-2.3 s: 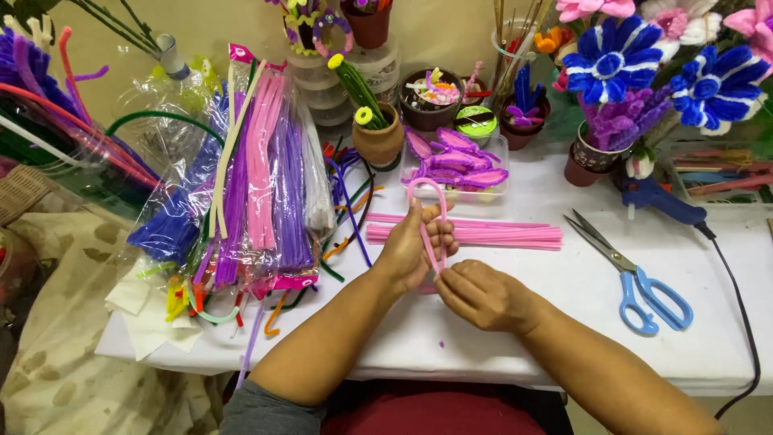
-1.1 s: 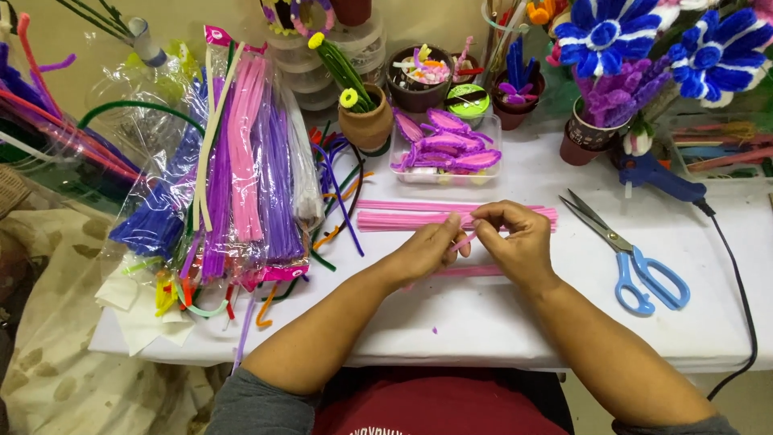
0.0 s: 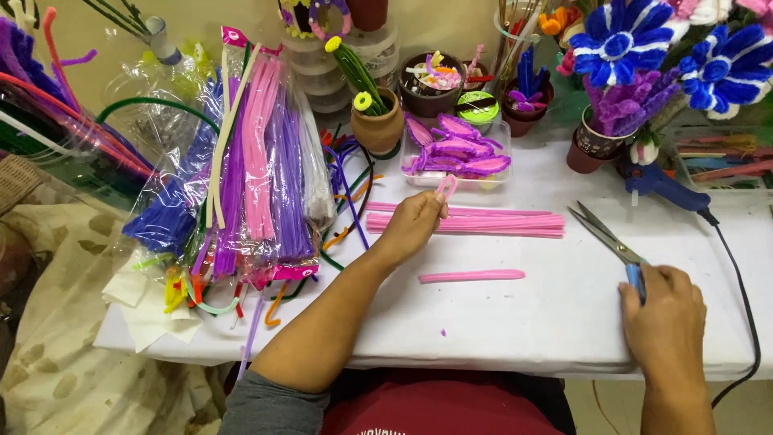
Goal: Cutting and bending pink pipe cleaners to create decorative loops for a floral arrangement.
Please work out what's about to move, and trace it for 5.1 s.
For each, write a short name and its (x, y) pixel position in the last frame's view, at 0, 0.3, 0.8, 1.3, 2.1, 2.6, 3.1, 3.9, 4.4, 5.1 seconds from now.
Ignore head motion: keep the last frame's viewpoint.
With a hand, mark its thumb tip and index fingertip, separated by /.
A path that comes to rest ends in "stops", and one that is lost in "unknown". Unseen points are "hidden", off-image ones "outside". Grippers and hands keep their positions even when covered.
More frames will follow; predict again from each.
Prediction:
blue-handled scissors: (632, 259) (638, 272) (581, 286) (479, 299) (509, 278) (524, 271) (633, 250) (639, 247) stops
bundle of long pink pipe cleaners: (466, 221) (466, 221) (466, 221) (466, 221) (466, 221) (466, 221) (466, 221) (460, 217) (464, 202) (466, 201)
pink pipe cleaner: (444, 191) (444, 189) (447, 190) (457, 198) (494, 240) (496, 250) (492, 266) hidden hidden hidden
left hand: (440, 195)/(444, 219) (444, 194)/(443, 218) (446, 198)/(446, 217) (457, 209)/(459, 222) (488, 252)/(495, 241) (488, 260)/(474, 260) (477, 293)/(471, 267) (473, 274)/(459, 258) (466, 252)/(455, 226) (463, 217)/(457, 199)
right hand: (627, 286)/(643, 266) (639, 314)/(668, 297) (591, 350)/(561, 316) (503, 358)/(471, 348) (549, 322)/(497, 327) (562, 309)/(513, 290) (634, 290)/(665, 272) (486, 227)/(488, 221) (478, 205)/(479, 209) (481, 191)/(482, 197)

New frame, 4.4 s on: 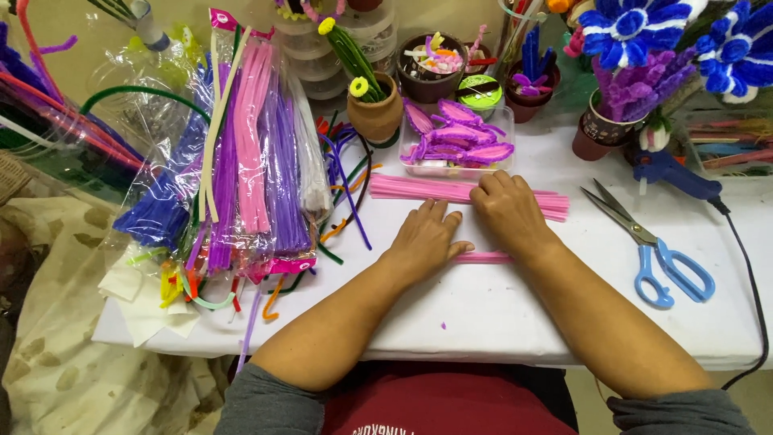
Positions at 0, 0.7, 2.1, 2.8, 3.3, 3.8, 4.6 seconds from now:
pink pipe cleaner: hidden hidden (480, 211) (484, 213) (457, 190) (425, 195) (421, 170)
left hand: (467, 243)/(456, 217) (464, 207)/(458, 189) (463, 214)/(462, 237) (467, 216)/(464, 242) (449, 195)/(486, 206) (399, 169)/(440, 193) (400, 161)/(432, 193)
right hand: (480, 195)/(480, 199) (482, 180)/(484, 188) (518, 188)/(520, 154) (521, 188)/(519, 176) (463, 240)/(464, 247) (428, 267)/(425, 265) (656, 282)/(679, 260)

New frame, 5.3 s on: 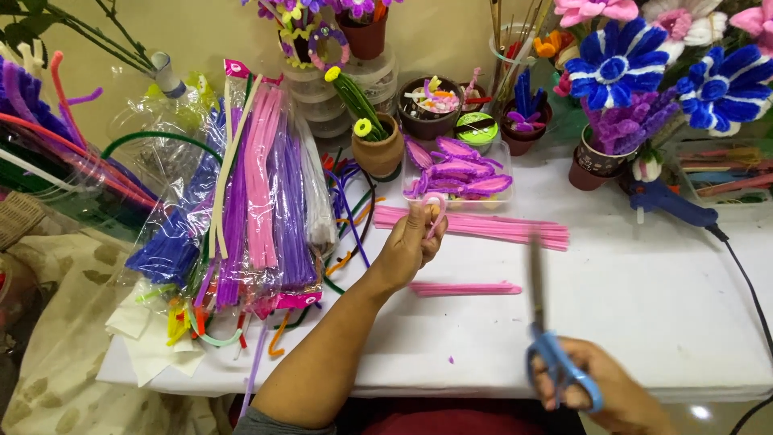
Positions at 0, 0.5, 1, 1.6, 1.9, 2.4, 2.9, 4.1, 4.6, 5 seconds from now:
blue-handled scissors: (539, 326) (474, 314) (487, 282) (507, 280) (565, 276) (661, 271) (648, 256) stops
pink pipe cleaner: (435, 213) (449, 221) (474, 247) (491, 251) (487, 270) (475, 280) (475, 281) hidden hidden hidden
left hand: (418, 200)/(430, 232) (437, 217)/(447, 245) (468, 250)/(469, 272) (486, 259)/(467, 279) (485, 278)/(464, 276) (468, 289)/(453, 276) (460, 293)/(448, 280) (453, 237)/(457, 229) (398, 192)/(403, 188) (408, 198)/(410, 183)
right hand: (563, 400)/(533, 370) (524, 377)/(471, 373) (527, 340)/(478, 342) (566, 325)/(510, 346) (581, 343)/(558, 331) (665, 315)/(704, 292) (557, 249)/(554, 237) (507, 216)/(509, 222) (474, 240)/(468, 239) (466, 248)/(463, 237)

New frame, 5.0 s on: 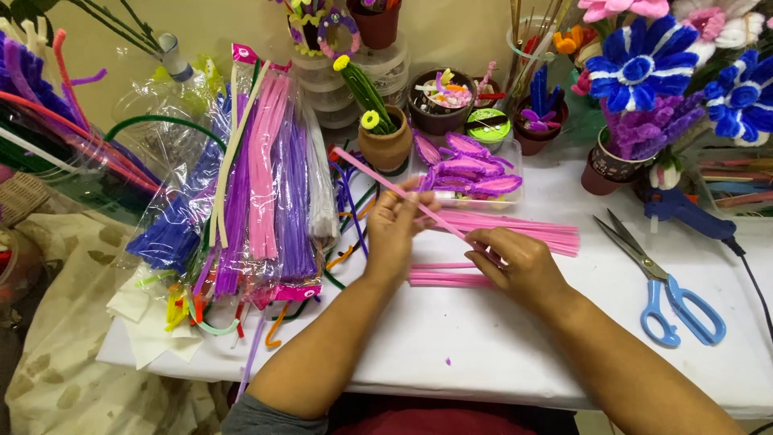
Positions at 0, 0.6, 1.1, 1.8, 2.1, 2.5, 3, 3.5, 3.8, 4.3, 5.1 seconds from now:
blue-handled scissors: (657, 273) (657, 273) (657, 273) (657, 273) (657, 273) (657, 273) (657, 273) (657, 273) (657, 273) (664, 276) (480, 360)
pink pipe cleaner: (417, 203) (408, 207) (473, 249) (486, 259) (487, 259) (486, 205) (432, 229) (429, 223) (408, 214) (403, 202) (441, 212)
left hand: (414, 196)/(417, 180) (399, 184)/(384, 154) (469, 250)/(472, 222) (481, 263)/(480, 262) (479, 262)/(479, 260) (457, 222)/(492, 235) (409, 204)/(459, 213) (408, 201)/(438, 229) (386, 191)/(416, 216) (384, 181)/(414, 213) (426, 206)/(447, 237)
right hand: (470, 250)/(468, 239) (497, 252)/(486, 249) (526, 213)/(522, 201) (530, 213)/(526, 197) (532, 211)/(530, 204) (491, 254)/(495, 247) (434, 293)/(437, 293) (431, 305)/(432, 303) (494, 274)/(494, 264) (672, 322)/(695, 298) (527, 423)/(482, 401)

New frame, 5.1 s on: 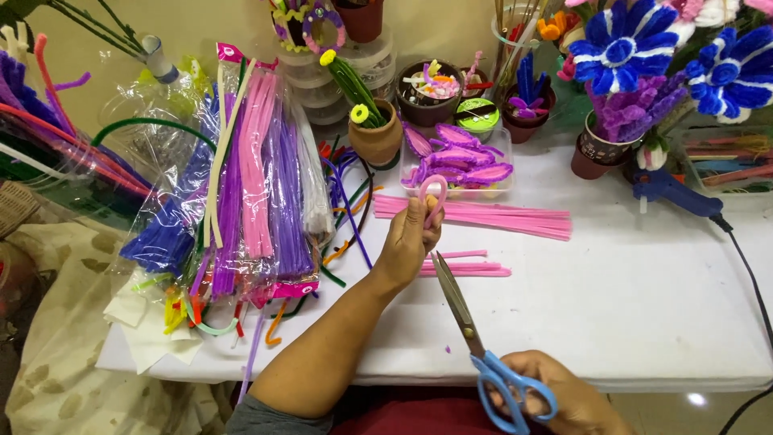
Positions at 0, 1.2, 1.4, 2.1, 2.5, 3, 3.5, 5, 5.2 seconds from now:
blue-handled scissors: (476, 347) (478, 307) (478, 302) (500, 275) (514, 274) (573, 256) (653, 258) (641, 250) (641, 250)
pink pipe cleaner: (432, 203) (448, 210) (453, 215) (487, 246) (498, 249) (491, 243) (458, 256) stops
short pink pipe cleaner pieces: (461, 273) (461, 273) (461, 273) (461, 273) (461, 273) (461, 273) (461, 273) (446, 287) (445, 291)
left hand: (417, 198)/(439, 228) (434, 214)/(460, 196) (438, 218)/(466, 200) (475, 251)/(465, 269) (485, 255)/(471, 276) (478, 252)/(466, 261) (453, 268)/(440, 250) (437, 264)/(440, 253) (437, 260)/(441, 253)
right hand: (525, 406)/(481, 388) (514, 376)/(465, 355) (512, 368)/(464, 353) (530, 336)/(483, 327) (568, 329)/(497, 335) (604, 317)/(552, 312) (655, 304)/(683, 282) (481, 285)/(477, 282) (474, 289)/(475, 276)

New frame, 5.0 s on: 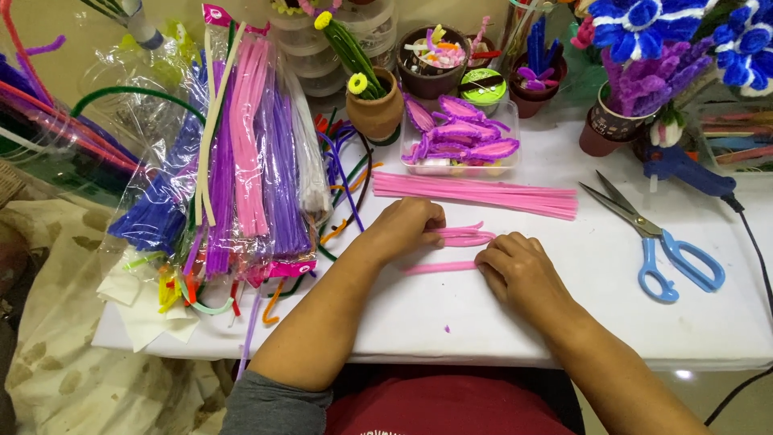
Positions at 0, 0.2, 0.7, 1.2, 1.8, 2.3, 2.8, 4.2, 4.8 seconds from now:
pink pipe cleaner: (457, 232) (458, 233) (456, 232) (454, 232) (453, 228) (453, 228) (469, 243) (441, 245) (441, 245)
pink pipe cleaner: hidden hidden hidden hidden hidden hidden hidden (453, 180) (380, 151)
left hand: (437, 243)/(440, 233) (437, 239)/(441, 232) (432, 236)/(441, 230) (429, 237)/(439, 231) (430, 233)/(437, 229) (430, 236)/(437, 230) (445, 246)/(452, 244) (442, 173)/(445, 163) (353, 131)/(348, 116)
right hand: (482, 265)/(478, 262) (474, 269)/(476, 255) (476, 249)/(474, 244) (476, 251)/(474, 242) (484, 248)/(485, 243) (479, 250)/(476, 245) (513, 227)/(505, 214) (476, 186)/(473, 190) (482, 205)/(480, 201)

